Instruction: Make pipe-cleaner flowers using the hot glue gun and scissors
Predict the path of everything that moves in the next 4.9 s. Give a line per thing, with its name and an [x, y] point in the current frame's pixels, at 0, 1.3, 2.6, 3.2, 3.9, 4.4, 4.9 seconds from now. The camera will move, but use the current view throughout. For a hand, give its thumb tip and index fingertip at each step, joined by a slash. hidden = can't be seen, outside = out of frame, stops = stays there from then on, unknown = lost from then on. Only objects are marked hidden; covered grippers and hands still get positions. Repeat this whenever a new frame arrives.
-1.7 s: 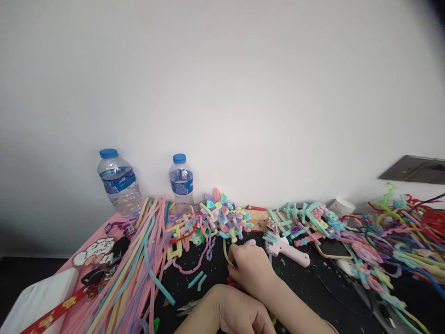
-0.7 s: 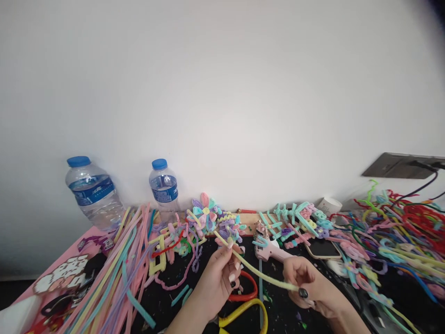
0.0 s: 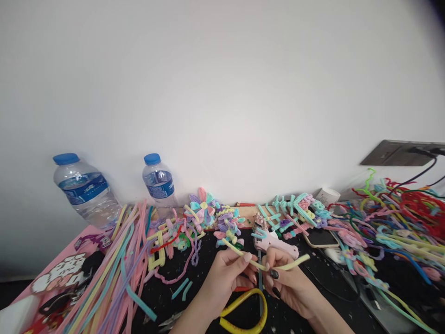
pale yellow pipe cleaner: [264, 268] [270, 279] [273, 265] stops
pink pipe-cleaner bud with green band: [233, 251] [233, 251] [233, 251] [233, 254] [232, 252] [227, 245] [224, 279]
left hand: [252, 253]/[257, 263] [272, 289]/[262, 301] [231, 245]/[235, 250] [230, 256]/[236, 238] [233, 253]/[236, 245] [224, 233]/[224, 229] [227, 260]/[224, 262]
right hand: [270, 272]/[271, 271] [271, 261]/[275, 267] stops

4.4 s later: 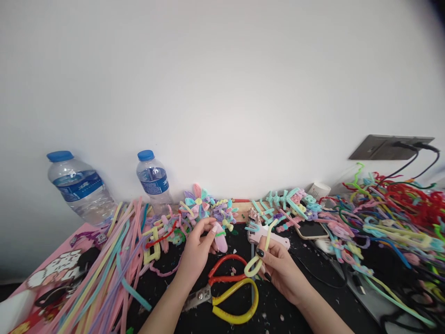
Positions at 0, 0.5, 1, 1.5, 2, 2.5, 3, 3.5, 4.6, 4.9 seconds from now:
pale yellow pipe cleaner: [262, 254] [262, 254] [261, 256] [260, 257] [261, 259] [264, 264] [261, 268] [256, 260] [250, 264] [249, 268]
pink pipe-cleaner bud with green band: [220, 238] [216, 269] [203, 263] [198, 261] [200, 266] [202, 262] [198, 256] stops
left hand: [217, 226]/[217, 223] [220, 251]/[218, 253] [202, 246]/[205, 249] [202, 236]/[204, 241] [206, 262]/[208, 253] [209, 247]/[204, 247] [232, 269]/[241, 265] [238, 270]/[246, 267] [234, 255]/[236, 267] [237, 256]/[239, 271]
right hand: [260, 249]/[263, 257] [259, 250]/[262, 256] [259, 251]/[262, 258] [258, 254]/[260, 261] [255, 254]/[258, 261] [254, 258]/[255, 261] [250, 263]/[252, 266] [252, 260]/[253, 261] [244, 265]/[247, 275] [242, 272]/[247, 283]

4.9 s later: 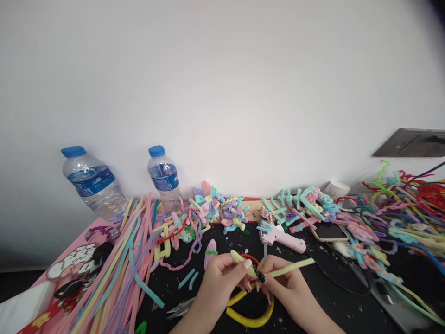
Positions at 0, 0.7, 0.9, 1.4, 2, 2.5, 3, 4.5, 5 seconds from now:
pale yellow pipe cleaner: [271, 274] [273, 267] [272, 268] [274, 268] [251, 245] [260, 247] stops
short teal pipe-cleaner piece: [186, 278] [186, 278] [186, 278] [186, 278] [186, 278] [184, 280] [189, 251] [170, 292] [170, 292]
wavy pink pipe cleaner: [181, 266] [181, 266] [181, 266] [181, 266] [181, 266] [181, 266] [181, 266] [174, 264] [206, 212]
twisted purple pipe cleaner: [197, 244] [197, 244] [197, 244] [197, 244] [197, 244] hidden hidden hidden [185, 252]
left hand: [252, 258]/[253, 273] [262, 274]/[257, 291] [258, 269]/[257, 281] [263, 277]/[262, 285] [277, 328]/outside [276, 327]/[273, 325] [278, 307]/[265, 321] unknown
right hand: [258, 275]/[263, 287] [264, 269]/[268, 282] [265, 268]/[266, 281] [272, 263]/[273, 278] [257, 231]/[270, 245] [190, 277]/[186, 279] [201, 248]/[195, 256] [185, 263]/[181, 264] [209, 211]/[215, 207]

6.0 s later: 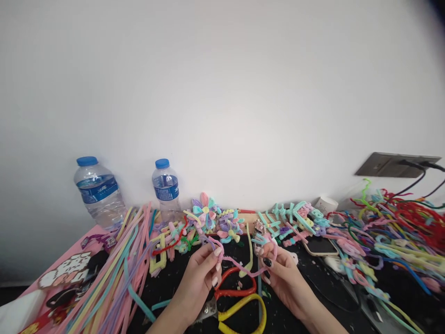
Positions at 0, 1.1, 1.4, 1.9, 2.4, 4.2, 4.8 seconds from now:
wavy pink pipe cleaner: [250, 274] [249, 277] [249, 276] [248, 272] [249, 276] [245, 275] [259, 310]
twisted purple pipe cleaner: [208, 241] hidden hidden hidden [186, 258] stops
left hand: [222, 249]/[220, 258] [167, 225]/[165, 223] [170, 228]/[173, 211] [198, 233]/[203, 238] [224, 259]/[224, 256] [229, 274]/[233, 281] [231, 272]/[235, 265]
right hand: [266, 259]/[264, 257] [276, 249]/[268, 263] [275, 249]/[268, 264] [273, 251]/[267, 265] [266, 264]/[262, 282] unknown

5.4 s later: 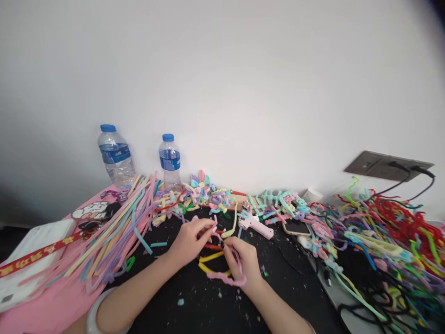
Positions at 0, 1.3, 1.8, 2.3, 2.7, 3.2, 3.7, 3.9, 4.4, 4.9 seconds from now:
wavy pink pipe cleaner: [235, 269] [228, 249] [221, 242] [228, 248] [243, 254] [248, 246] [242, 239] [242, 238] [237, 233] [222, 227]
left hand: [214, 228]/[217, 227] [212, 234]/[217, 232] [213, 231]/[218, 233] [214, 232]/[217, 234] [216, 235]/[221, 236] [217, 241]/[223, 247] [220, 249]/[222, 251] [219, 249]/[222, 251] [218, 248]/[220, 256] [217, 239]/[218, 243]

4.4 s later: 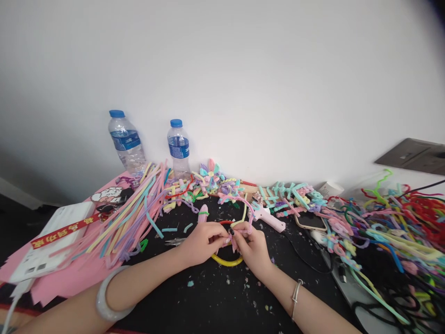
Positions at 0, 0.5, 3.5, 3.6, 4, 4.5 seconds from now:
wavy pink pipe cleaner: [248, 224] [232, 217] [254, 229] [255, 229] [253, 237] [250, 240]
left hand: [228, 238]/[229, 245] [227, 228]/[228, 232] unknown
right hand: [234, 230]/[232, 235] [234, 231]/[231, 234] [236, 228]/[235, 240] [237, 228]/[237, 241] [233, 233]/[233, 245] [231, 236]/[232, 247]

